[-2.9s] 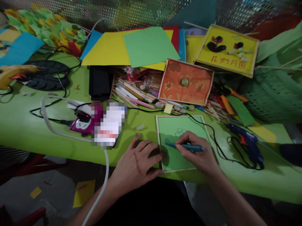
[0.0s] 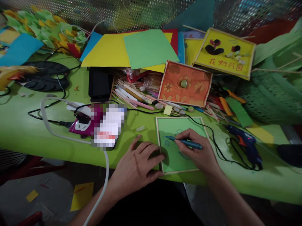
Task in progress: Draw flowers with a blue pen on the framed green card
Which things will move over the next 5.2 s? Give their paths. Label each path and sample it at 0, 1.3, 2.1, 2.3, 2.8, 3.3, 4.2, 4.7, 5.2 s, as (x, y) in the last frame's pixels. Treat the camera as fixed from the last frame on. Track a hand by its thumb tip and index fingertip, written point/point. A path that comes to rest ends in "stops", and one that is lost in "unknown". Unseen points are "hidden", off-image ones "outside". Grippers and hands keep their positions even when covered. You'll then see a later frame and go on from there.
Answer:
blue pen: (184, 142) (189, 144) (190, 148) (190, 148) (193, 149) (189, 150) (186, 152) (185, 149) (181, 148)
right hand: (177, 140)/(178, 141) (181, 142)/(183, 144) (183, 145)/(184, 149) (182, 146)/(184, 148) (183, 147)/(187, 150) (180, 148)/(183, 151) (178, 150)/(181, 153) (177, 148)/(179, 150) (173, 147)/(175, 149)

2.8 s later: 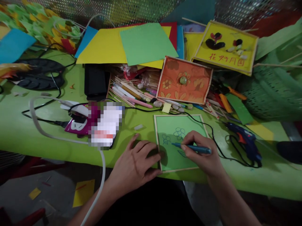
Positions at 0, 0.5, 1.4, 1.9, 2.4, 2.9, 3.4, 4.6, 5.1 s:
blue pen: (191, 148) (188, 148) (185, 150) (183, 148) (180, 147) (182, 143) (184, 143) (208, 141) (198, 146)
left hand: (159, 168)/(163, 156) (159, 169)/(162, 157) (160, 169)/(162, 158) (159, 169)/(161, 158) (160, 169)/(161, 158) (160, 170)/(162, 158) (159, 169)/(162, 158) (155, 164)/(160, 155) (157, 164)/(160, 154)
right hand: (182, 145)/(185, 149) (179, 146)/(182, 149) (176, 148)/(179, 151) (175, 146)/(177, 149) (172, 146)/(173, 147) (174, 142)/(175, 143) (176, 142)/(177, 143) (203, 139)/(200, 137) (191, 143)/(193, 145)

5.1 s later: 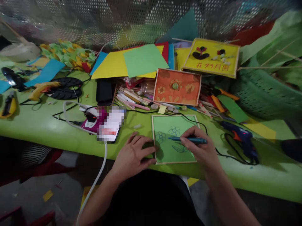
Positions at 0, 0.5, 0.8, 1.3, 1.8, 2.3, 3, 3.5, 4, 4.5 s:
blue pen: (187, 140) (181, 141) (179, 142) (181, 141) (179, 142) (179, 141) (180, 143) (183, 148) (190, 148) (193, 152)
right hand: (181, 138)/(183, 140) (175, 140)/(178, 143) (173, 141)/(176, 143) (174, 139)/(177, 142) (174, 140)/(177, 143) (173, 140)/(176, 143) (174, 142)/(177, 145) (175, 147)/(181, 151) (183, 146)/(186, 148) (190, 150)/(187, 149)

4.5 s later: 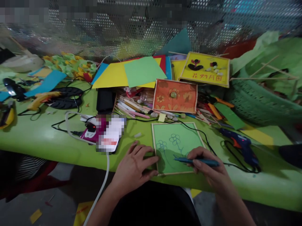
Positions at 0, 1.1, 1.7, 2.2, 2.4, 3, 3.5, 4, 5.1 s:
blue pen: (196, 161) (201, 171) (199, 171) (197, 172) (195, 172) (185, 170) (182, 169) (188, 171) (196, 169)
right hand: (193, 159)/(190, 158) (192, 170)/(197, 170) (189, 170)/(194, 171) (188, 171)/(192, 172) (185, 171)/(189, 173) (176, 168)/(179, 171) (174, 168)/(179, 172) (179, 169)/(185, 173) (187, 166)/(191, 169)

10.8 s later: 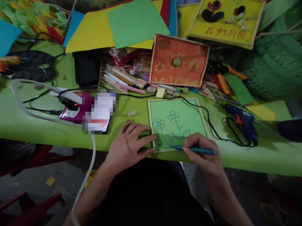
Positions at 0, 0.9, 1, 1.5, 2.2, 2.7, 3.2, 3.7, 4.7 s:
blue pen: (193, 150) (182, 149) (182, 148) (206, 144) (225, 131) (220, 130) (219, 131) stops
left hand: (152, 147)/(156, 136) (152, 147)/(155, 137) (152, 147)/(156, 137) (151, 147)/(155, 137) (150, 144)/(155, 135) (150, 145)/(153, 136) (149, 142)/(151, 135) (148, 142)/(150, 136) (144, 141)/(150, 136)
right hand: (183, 148)/(187, 150) (173, 147)/(177, 149) (172, 147)/(176, 150) (195, 141)/(201, 142) (223, 128)/(222, 130) (220, 126)/(216, 130) unknown

